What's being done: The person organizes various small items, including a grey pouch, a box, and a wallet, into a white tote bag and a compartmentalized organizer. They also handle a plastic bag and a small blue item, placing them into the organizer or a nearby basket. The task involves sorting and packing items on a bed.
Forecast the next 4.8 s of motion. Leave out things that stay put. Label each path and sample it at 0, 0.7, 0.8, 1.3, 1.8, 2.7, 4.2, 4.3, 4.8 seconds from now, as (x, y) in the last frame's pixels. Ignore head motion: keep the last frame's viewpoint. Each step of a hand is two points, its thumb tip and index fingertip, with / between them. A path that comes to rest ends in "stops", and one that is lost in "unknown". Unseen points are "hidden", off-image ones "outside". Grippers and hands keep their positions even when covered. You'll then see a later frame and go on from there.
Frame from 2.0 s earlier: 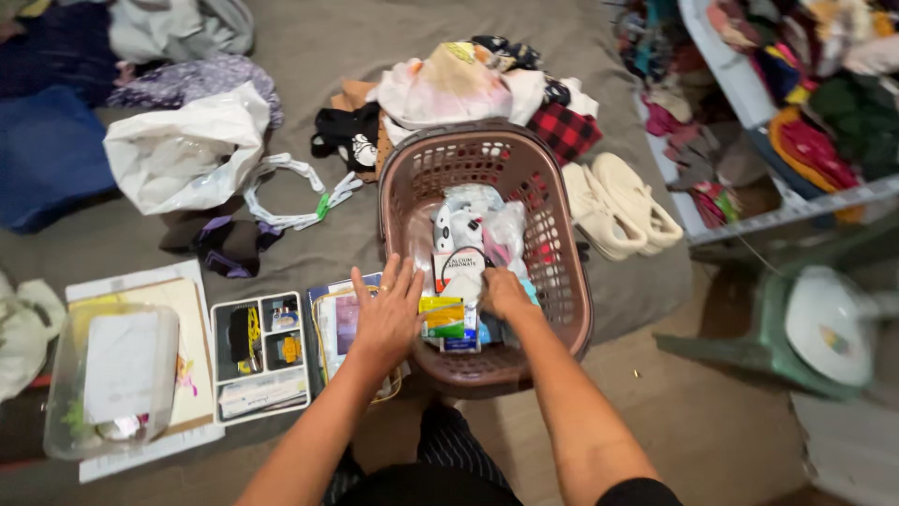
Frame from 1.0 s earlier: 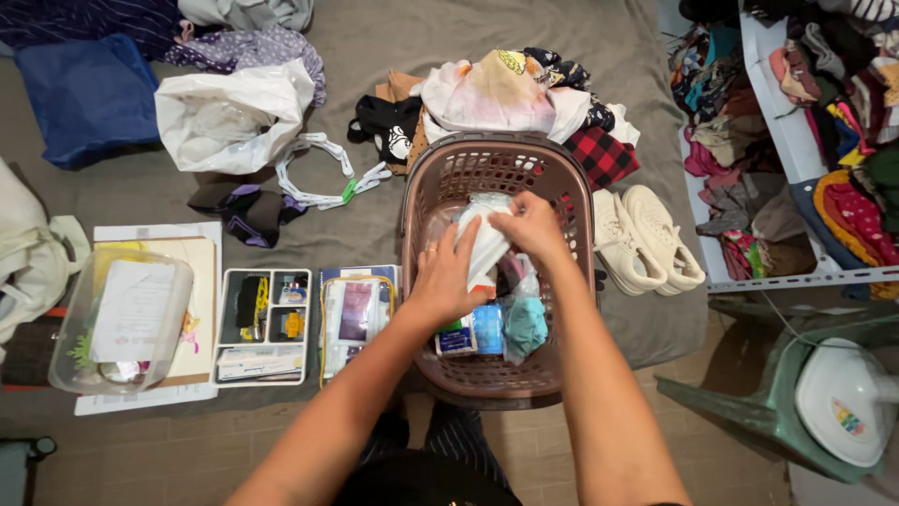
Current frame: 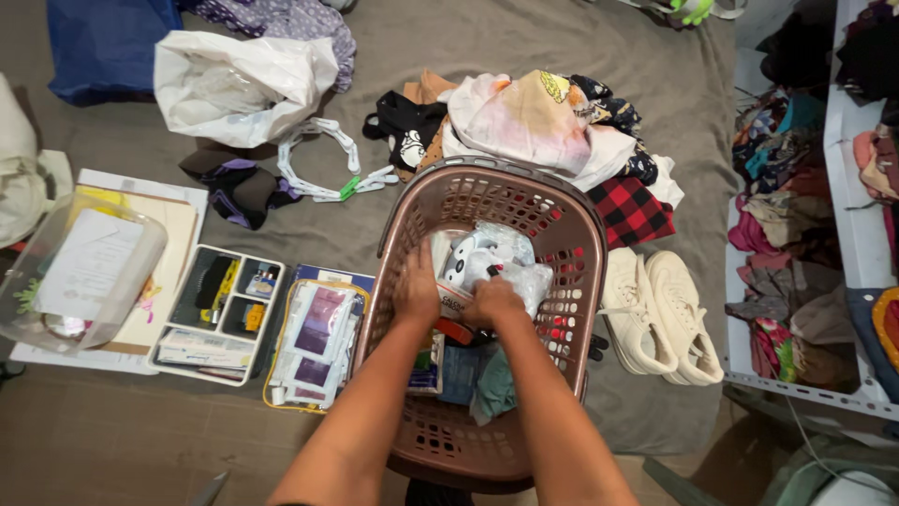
white and orange calcium box: (455, 308) (450, 291) (433, 281) (385, 283) (388, 284) (329, 320) outside outside outside
flat white soft packet: (437, 253) hidden hidden hidden hidden (396, 328) hidden hidden hidden
grey animal-face holder: (475, 263) (475, 263) (475, 263) (452, 292) (456, 291) (445, 225) outside (11, 174) outside
left hand: (427, 281)/(423, 239) (450, 294)/(447, 243) (434, 284)/(425, 240) (398, 290)/(374, 258) (400, 290)/(379, 261) (354, 301)/(322, 276) outside outside outside
right hand: (458, 319)/(476, 295) (477, 285)/(462, 248) (468, 273)/(458, 230) (446, 273)/(441, 249) (459, 252)/(461, 246) (481, 218)/(506, 167) (75, 173)/(87, 149) (92, 167)/(107, 143) outside

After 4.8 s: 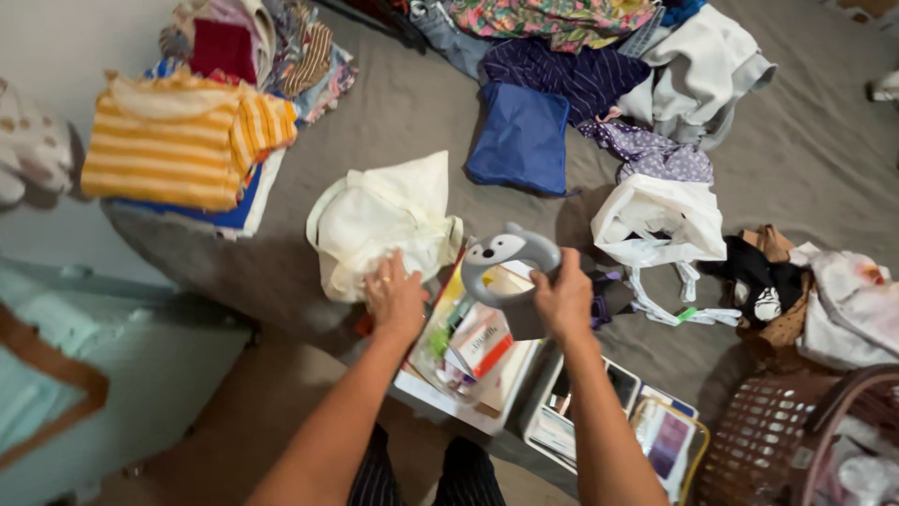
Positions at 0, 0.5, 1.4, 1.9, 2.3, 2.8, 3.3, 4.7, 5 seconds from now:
grey animal-face holder: (510, 271) (421, 265) (372, 241) (367, 241) (367, 241) (367, 241) hidden hidden hidden
white tote bag: (382, 225) (390, 213) (379, 200) (379, 199) (390, 213) stops
small green-capped item: (458, 312) (458, 312) (458, 312) (458, 312) (458, 312) (458, 312) (458, 312) hidden (486, 287)
left hand: (422, 293)/(418, 280) (379, 249)/(390, 233) (352, 212)/(367, 200) (336, 226)/(352, 215) (370, 258)/(379, 252) (362, 272)/(388, 243) (366, 261)/(384, 245) (451, 328)/(471, 300) (443, 330)/(464, 305)
right hand: (534, 272)/(557, 254) (436, 264)/(459, 257) (379, 247)/(396, 239) (396, 226)/(425, 198) (424, 265)/(431, 259) (391, 285)/(399, 258) (400, 271)/(409, 236) (475, 307)/(487, 297) (473, 307)/(485, 298)

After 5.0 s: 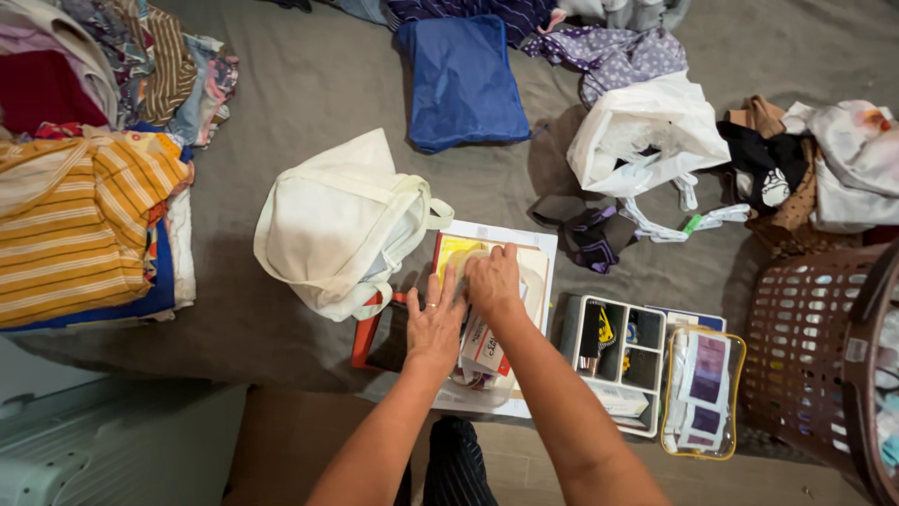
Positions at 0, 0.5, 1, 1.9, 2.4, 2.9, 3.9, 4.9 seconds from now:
white and orange calcium box: (487, 346) (487, 346) (487, 346) (490, 352) (487, 362) (496, 365) (506, 339) (506, 339)
white tote bag: (344, 228) (344, 228) (329, 227) (341, 243) (341, 243) (341, 243) (341, 243) (311, 225)
small green-capped item: (475, 263) (460, 244) (349, 240) hidden hidden hidden hidden hidden
small green artificial plant: (438, 370) (438, 370) (438, 370) (438, 370) hidden hidden (437, 337) hidden
left hand: (448, 327)/(460, 292) (390, 283)/(390, 256) (329, 261)/(331, 233) (439, 348)/(447, 334) (454, 357)/(466, 352) (449, 364)/(451, 351) (440, 354)/(436, 310) (316, 224)/(323, 182)
right hand: (469, 289)/(478, 275) (462, 256)/(454, 246) (352, 266)/(343, 250) (522, 347)/(489, 314) (494, 380)/(479, 334) (480, 385)/(473, 353) (439, 339)/(449, 310) (335, 215)/(338, 186)

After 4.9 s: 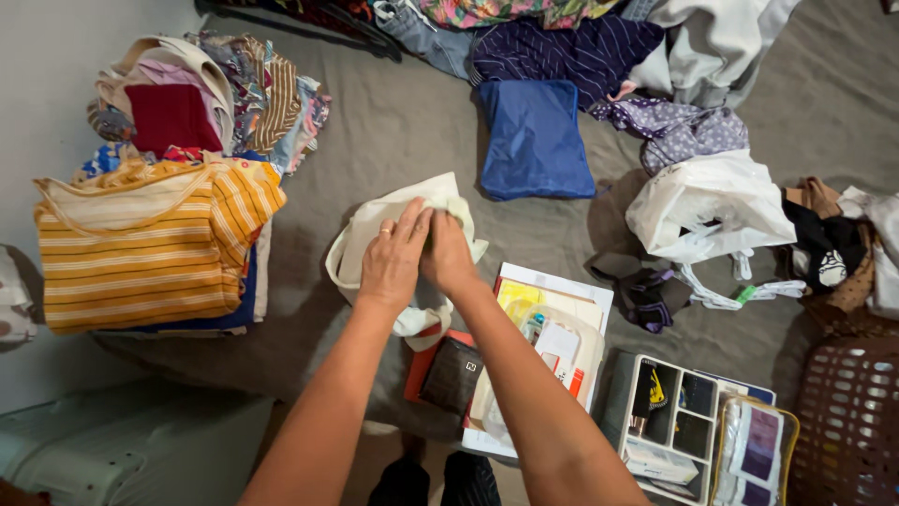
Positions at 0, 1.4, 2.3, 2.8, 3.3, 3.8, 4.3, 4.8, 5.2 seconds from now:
white and orange calcium box: (565, 377) (561, 376) (573, 379) (574, 376) (565, 382) (565, 382) (565, 382) (563, 382) (591, 389)
small metal ring: hidden hidden hidden hidden (503, 337) (432, 300) hidden hidden hidden
left hand: (411, 247)/(426, 209) (500, 396)/(503, 384) (518, 382)/(516, 373) (525, 391)/(519, 383) (481, 343)/(474, 327) (395, 300)/(403, 278) (402, 325)/(421, 297) (490, 364)/(510, 343) (545, 419)/(570, 388)
right hand: (419, 238)/(426, 211) (551, 412)/(532, 393) (557, 421)/(544, 397) (560, 417)/(545, 395) (502, 345)/(505, 340) (445, 325)/(443, 317) (423, 311)/(423, 306) (556, 422)/(577, 347) (576, 412)/(603, 350)

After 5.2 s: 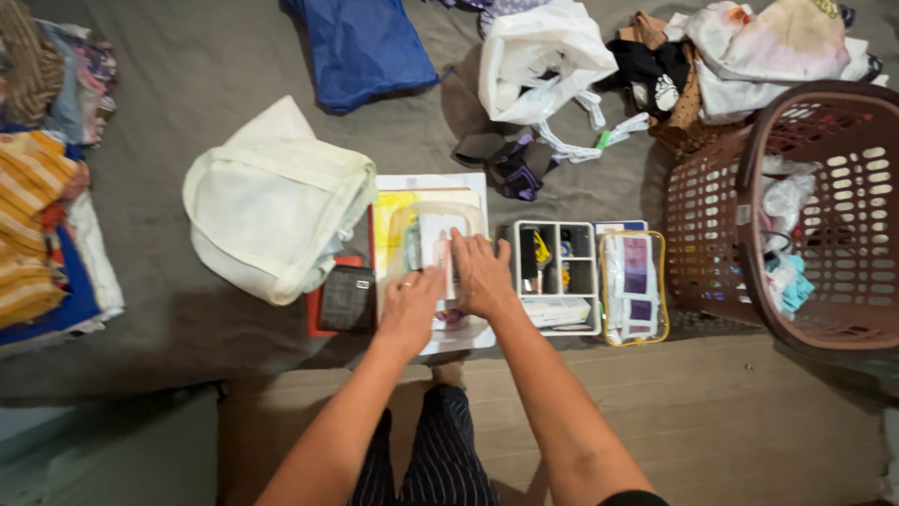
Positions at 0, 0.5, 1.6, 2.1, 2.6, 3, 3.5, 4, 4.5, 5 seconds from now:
white and orange calcium box: (457, 267) (443, 281) (495, 341) (502, 346) (514, 354) (523, 350) (535, 333) (568, 311) (547, 306) (543, 280)
slim white medicine box: (558, 312) (558, 312) hidden hidden hidden hidden (578, 305) (599, 301) (575, 310) (579, 276)
left hand: (423, 309)/(438, 274) (449, 299)/(414, 246) (488, 352)/(466, 304) (500, 360)/(470, 318) (510, 364)/(475, 326) (518, 360)/(486, 321) (529, 341)/(497, 300) (552, 315)/(522, 276) (539, 310)/(512, 278) (550, 303)/(527, 256)
right hand: (455, 295)/(458, 229) (455, 303)/(458, 242) (546, 317)/(545, 316) (560, 322)/(536, 310) (562, 339)/(543, 316) (552, 331)/(539, 312) (579, 314)/(579, 286) (593, 274)/(600, 258) (559, 279)/(581, 263) (560, 266)/(582, 245)

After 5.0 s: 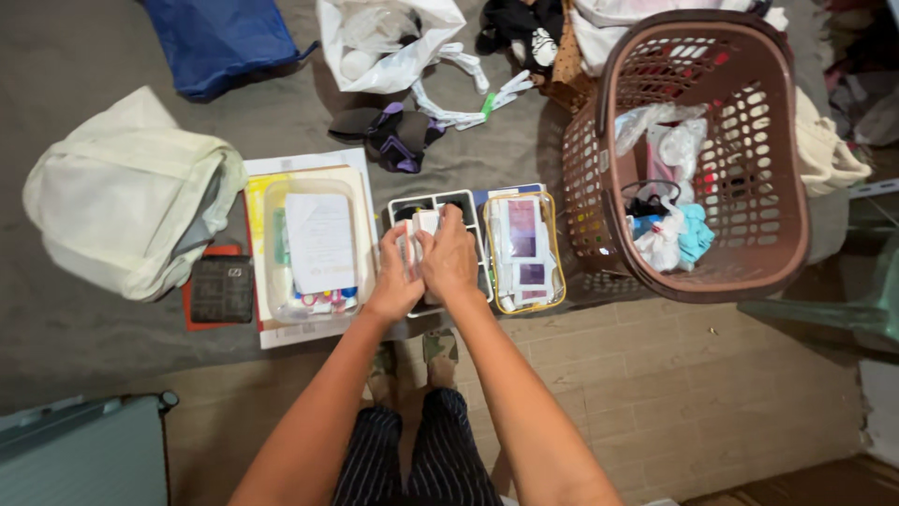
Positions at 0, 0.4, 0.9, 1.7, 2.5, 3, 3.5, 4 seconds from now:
white and orange calcium box: (409, 249) (423, 244) (449, 247) stops
slim white medicine box: (427, 239) (436, 248) (470, 249) stops
clear pouch with yellow trim: (523, 252) (523, 252) (531, 251) (520, 268) (532, 268) (534, 253) (538, 222) (537, 215)
left hand: (427, 274)/(399, 227) (438, 265)/(411, 221) (514, 283)/(542, 245) (515, 267)/(493, 250) (520, 260)/(522, 239) (548, 292)/(541, 259) (544, 261)/(537, 233) (543, 253)/(536, 225)
right hand: (421, 232)/(445, 210) (478, 246)/(489, 234) (561, 276)/(572, 263) (530, 295)/(537, 292) (558, 331)/(562, 312) (562, 320)/(572, 314) (552, 283)/(566, 276) (564, 281)/(567, 276)

